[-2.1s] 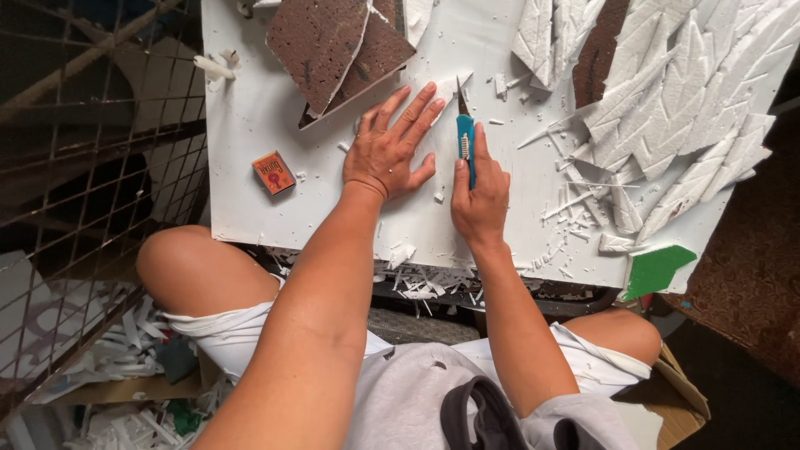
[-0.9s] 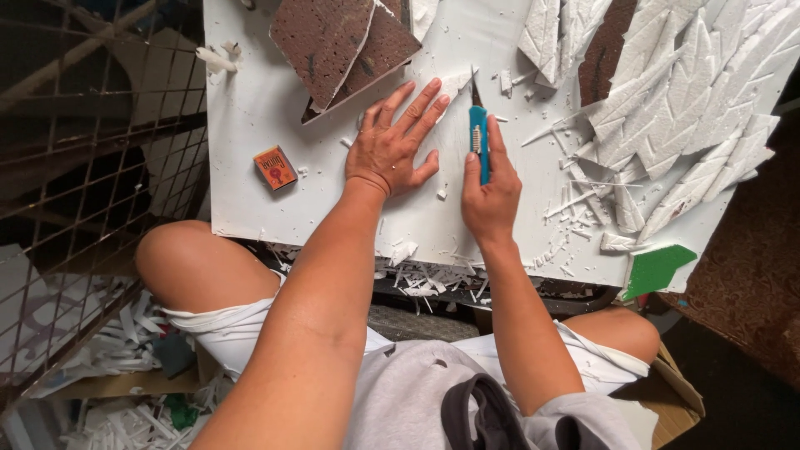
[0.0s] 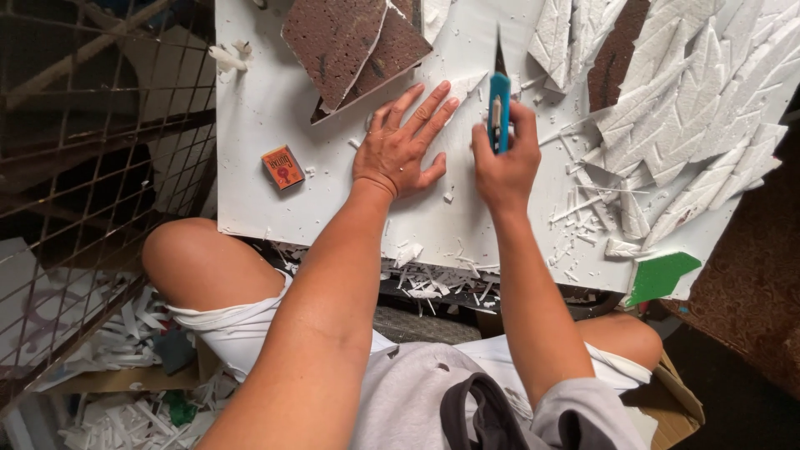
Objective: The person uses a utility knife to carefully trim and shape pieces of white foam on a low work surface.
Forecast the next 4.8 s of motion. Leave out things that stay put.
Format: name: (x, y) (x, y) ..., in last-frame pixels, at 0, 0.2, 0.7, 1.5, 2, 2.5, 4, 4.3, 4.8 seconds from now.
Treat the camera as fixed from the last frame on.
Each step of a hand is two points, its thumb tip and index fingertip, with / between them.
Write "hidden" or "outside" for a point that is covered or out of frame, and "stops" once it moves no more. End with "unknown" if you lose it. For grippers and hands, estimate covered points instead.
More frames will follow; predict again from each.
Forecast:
blue utility knife: (499, 98) (473, 60) (468, 62) (518, 96) (480, 128) (481, 141) (470, 143) (468, 142) (530, 166)
right hand: (478, 124)/(493, 112) (474, 98)/(475, 71) (476, 97)/(471, 69) (495, 116)/(511, 110) (474, 145)/(487, 123) (477, 161)/(490, 137) (462, 164)/(475, 146) (463, 162)/(473, 144) (518, 187)/(536, 169)

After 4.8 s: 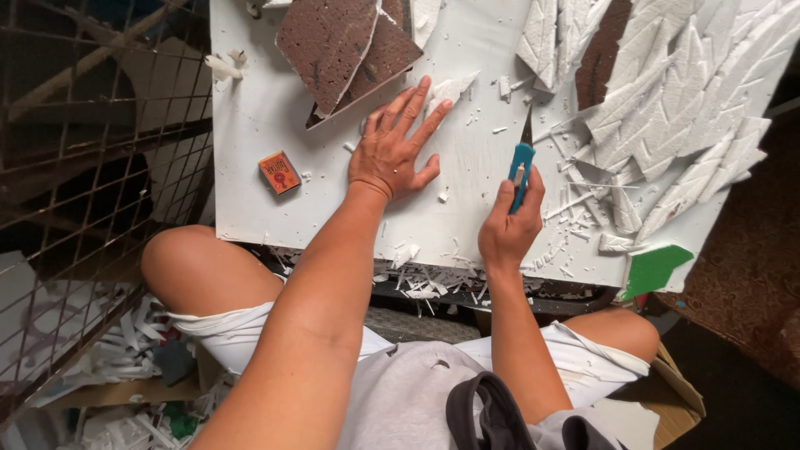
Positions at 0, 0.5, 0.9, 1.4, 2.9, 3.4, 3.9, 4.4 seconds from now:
blue utility knife: (521, 164) (527, 190) (524, 188) (550, 164) (515, 233) (453, 258) (453, 258) (455, 252)
small leaf-shaped white foam piece: (442, 98) (445, 100) (439, 142) (428, 180) (449, 206) (458, 183) stops
left hand: (433, 158)/(449, 101) (433, 149)/(433, 92) (414, 139)/(431, 124) (402, 167)/(419, 168) (447, 201)/(444, 182) (444, 185)/(430, 161) (444, 177)/(430, 158) (451, 183)/(437, 163)
right hand: (511, 185)/(527, 167) (510, 206)/(536, 191) (510, 203)/(534, 188) (529, 186)/(546, 170) (518, 244)/(498, 224) (459, 267)/(455, 226) (461, 263)/(450, 227) (463, 256)/(451, 221)

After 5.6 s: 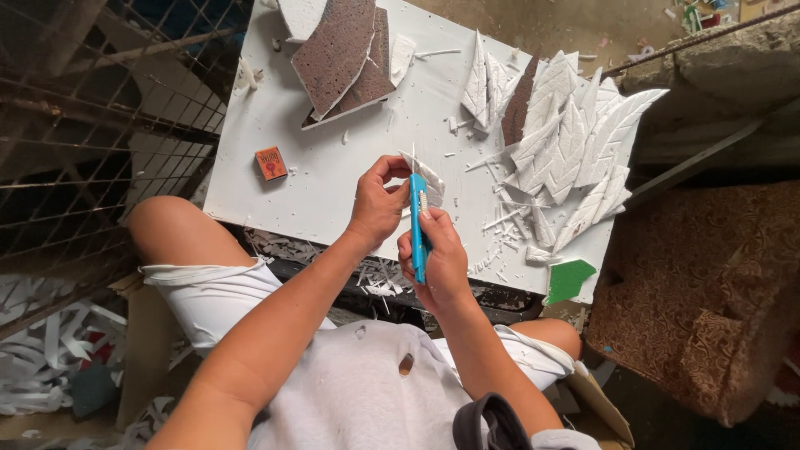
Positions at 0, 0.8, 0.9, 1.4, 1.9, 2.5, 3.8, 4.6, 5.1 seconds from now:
blue utility knife: (418, 215) (408, 214) (428, 216) (427, 230) (427, 231) (424, 227) (431, 214) (435, 221) (423, 223)
small leaf-shaped white foam piece: (428, 177) (421, 177) (410, 169) (412, 167) (411, 165) (410, 163) (418, 169) (406, 168) (400, 166)
left hand: (422, 178)/(414, 164) (416, 183)/(410, 172) (412, 176)/(406, 165) (415, 169)/(404, 155) (415, 172)/(402, 160) (416, 170)/(402, 157) (429, 181)/(418, 166) (412, 171)/(398, 156) (415, 176)/(395, 160)
right hand: (424, 211)/(419, 212) (416, 212)/(409, 207) (430, 216)/(427, 205) (427, 236)/(429, 217) (429, 234)/(426, 218) (427, 230)/(422, 216) (436, 217)/(430, 206) (434, 246)/(443, 209) (422, 247)/(429, 212)

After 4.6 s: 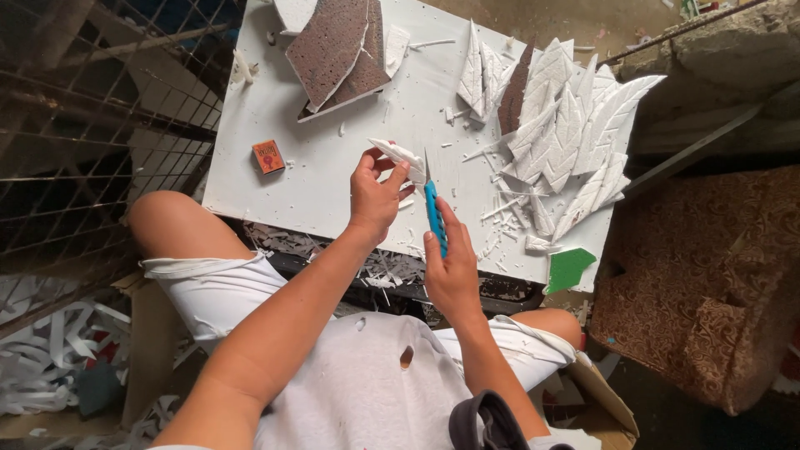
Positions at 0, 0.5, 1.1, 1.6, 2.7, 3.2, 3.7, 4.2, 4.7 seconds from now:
blue utility knife: (432, 207) (421, 210) (428, 200) (475, 203) (461, 194) (457, 231) (438, 213) (409, 207) (406, 196)
small leaf-shaped white foam piece: (402, 156) (397, 155) (399, 159) (429, 184) (434, 220) (396, 181) (384, 172) stops
left hand: (409, 159)/(395, 145) (412, 165)/(391, 149) (412, 173)/(395, 153) (437, 192)/(408, 160) (427, 224)/(431, 215) (402, 188)/(391, 183) (401, 182)/(389, 174) (395, 181)/(382, 175) (390, 181)/(379, 178)
right hand: (432, 232)/(440, 195) (420, 234)/(426, 199) (427, 221)/(433, 192) (453, 215)/(468, 201) (444, 224)/(459, 185) (464, 231)/(451, 221) (437, 234)/(444, 211) (416, 233)/(414, 202) (413, 222)/(413, 191)

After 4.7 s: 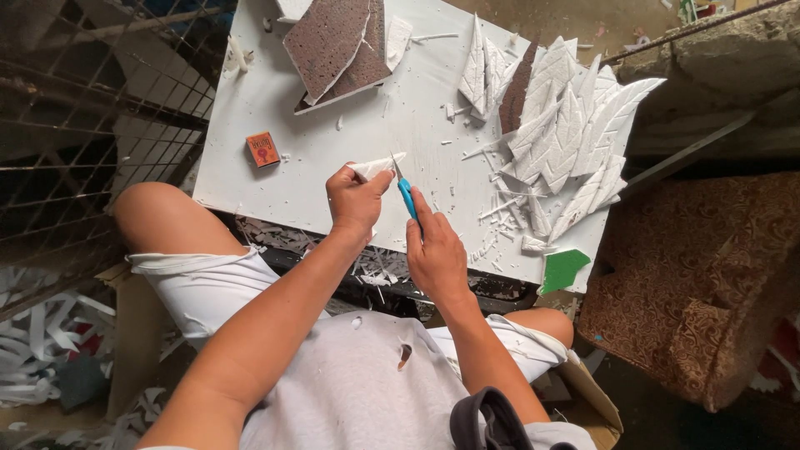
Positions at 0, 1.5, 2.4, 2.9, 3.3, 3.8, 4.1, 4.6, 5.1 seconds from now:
blue utility knife: (406, 195) (415, 184) (419, 201) (401, 204) (404, 203) (404, 195) (404, 186) (404, 168) (404, 166)
small leaf-shaped white foam piece: (376, 166) (374, 167) (389, 158) (395, 155) (395, 154) (393, 150) (392, 145) (386, 140) (381, 137)
left hand: (388, 178)/(377, 175) (385, 181)/(374, 176) (394, 168)/(382, 156) (393, 167)/(389, 159) (394, 166)/(389, 157) (391, 161)/(387, 151) (389, 155)/(386, 147) (385, 153)/(382, 143) (382, 149)/(377, 139)
right hand: (413, 222)/(413, 190) (422, 209)/(422, 179) (419, 226)/(425, 192) (406, 231)/(407, 195) (411, 229)/(411, 193) (410, 220)/(409, 185) (411, 209)/(409, 174) (410, 196)/(409, 162) (412, 193)/(411, 161)

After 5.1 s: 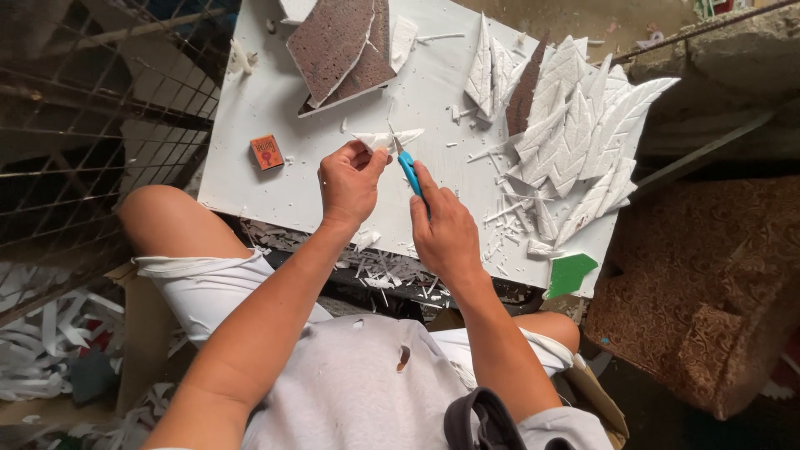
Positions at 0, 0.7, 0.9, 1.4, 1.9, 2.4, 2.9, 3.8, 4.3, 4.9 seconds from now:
blue utility knife: (409, 171) (415, 170) (419, 173) (462, 183) (411, 191) (402, 185) (410, 200) stops
small leaf-shaped white foam piece: (386, 140) (388, 141) (390, 143) (391, 139) (402, 144) (407, 156) (411, 138) (434, 142) (439, 148) (442, 155)
left hand: (387, 153)/(382, 142) (391, 154)/(386, 142) (391, 156)/(385, 144) (384, 145)/(381, 134) (392, 148)/(386, 137) (389, 154)/(387, 141) (400, 145)/(395, 134) (420, 151)/(414, 137) (428, 158)/(421, 144) (428, 164)/(420, 152)
right hand: (417, 199)/(416, 165) (422, 196)/(422, 161) (426, 201)/(427, 166) (467, 207)/(465, 177) (415, 218)/(417, 178) (409, 210)/(407, 172) (424, 208)/(411, 186) (417, 207)/(413, 195) (415, 201)/(412, 191) (414, 198)/(414, 196)

